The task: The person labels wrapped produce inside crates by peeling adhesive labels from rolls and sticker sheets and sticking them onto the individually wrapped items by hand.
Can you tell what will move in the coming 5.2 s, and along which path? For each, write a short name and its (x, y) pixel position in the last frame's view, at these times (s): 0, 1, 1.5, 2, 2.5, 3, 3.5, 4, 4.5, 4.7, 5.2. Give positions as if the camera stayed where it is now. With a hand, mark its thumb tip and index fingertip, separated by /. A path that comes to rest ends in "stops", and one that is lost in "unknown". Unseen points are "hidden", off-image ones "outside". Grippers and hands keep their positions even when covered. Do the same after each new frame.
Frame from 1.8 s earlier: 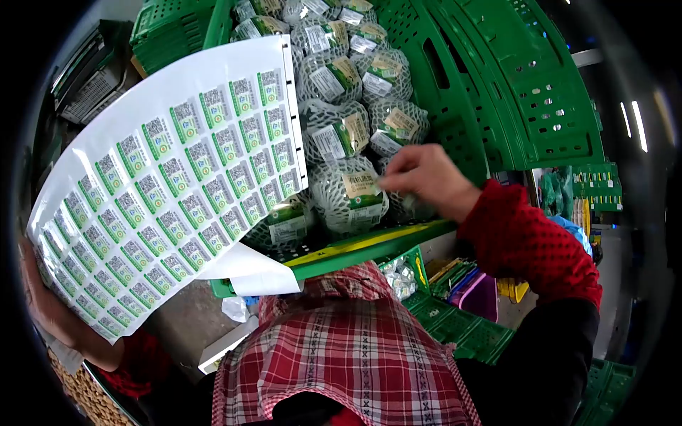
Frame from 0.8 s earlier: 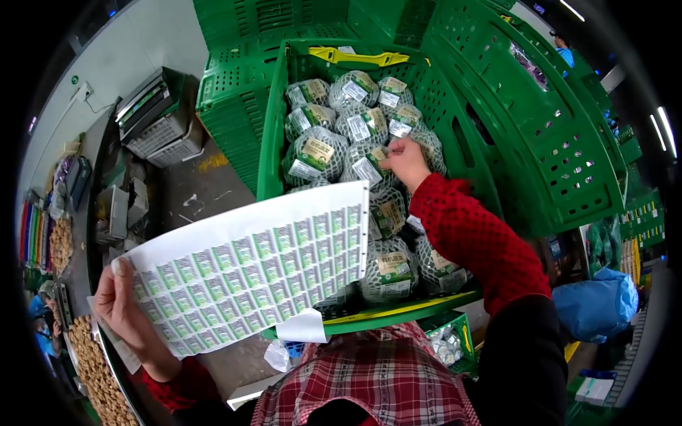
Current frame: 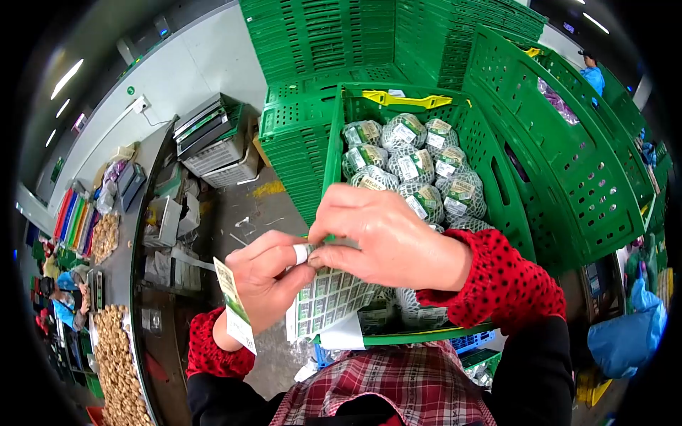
white sheet of green QR-code stickers: (328, 293) (310, 243) (316, 247) (313, 258) (317, 258) (309, 262) (306, 273) (302, 281) (301, 279) (303, 277) (293, 285)
left hand: (312, 265)/(308, 254) (220, 221)/(227, 228) (233, 235)/(235, 229) (229, 234)/(228, 239) (243, 226)/(245, 227) (228, 241)/(233, 243) (226, 260)/(228, 262) (221, 268)/(224, 271) (223, 264)/(225, 264) (223, 261)/(225, 261) (217, 266)/(219, 266)
right hand: (324, 252)/(331, 239) (396, 188)/(399, 180) (399, 205)/(392, 185) (401, 212)/(404, 200) (395, 216)/(392, 209) (413, 124)/(422, 127) (367, 125)/(369, 126) (367, 127)/(372, 132) (376, 132)/(382, 138) (374, 151)/(378, 155) (372, 151)/(382, 150)

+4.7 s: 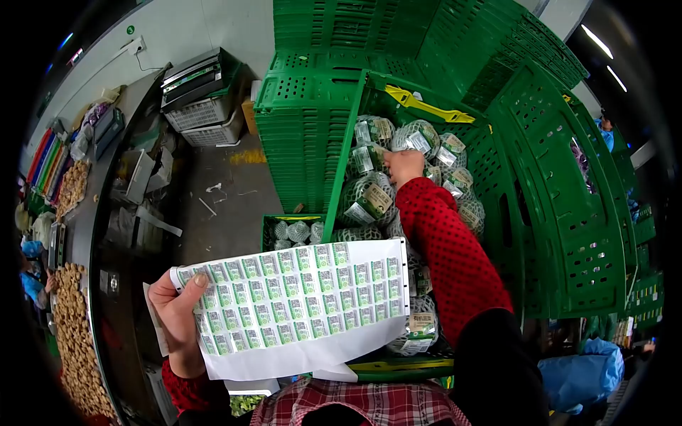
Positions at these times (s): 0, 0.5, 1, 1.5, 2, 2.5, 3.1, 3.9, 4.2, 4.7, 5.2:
white sheet of green QR-code stickers: (298, 306) (287, 315) (282, 341) (285, 334) (268, 338) (285, 355) (250, 311) (213, 283) (212, 288) (188, 339) (212, 284)
left hand: (201, 275)/(204, 274) (193, 281)/(196, 281) (197, 292)/(202, 288) (211, 275)/(216, 276) (162, 265)/(167, 270) (199, 279)/(202, 284) (152, 275)/(163, 279) (116, 290)/(119, 277) (116, 295)/(119, 284) (157, 293)/(161, 295) (127, 290)/(130, 280)
right hand: (385, 155)/(388, 161) (384, 155)/(395, 157) (349, 303)/(340, 271) (335, 301)/(334, 266) (376, 302)/(378, 287) (337, 312)/(328, 299) (393, 215)/(392, 218) (371, 301)/(383, 284) (370, 315)/(372, 294) (168, 361)/(123, 311) (320, 303)/(319, 269)

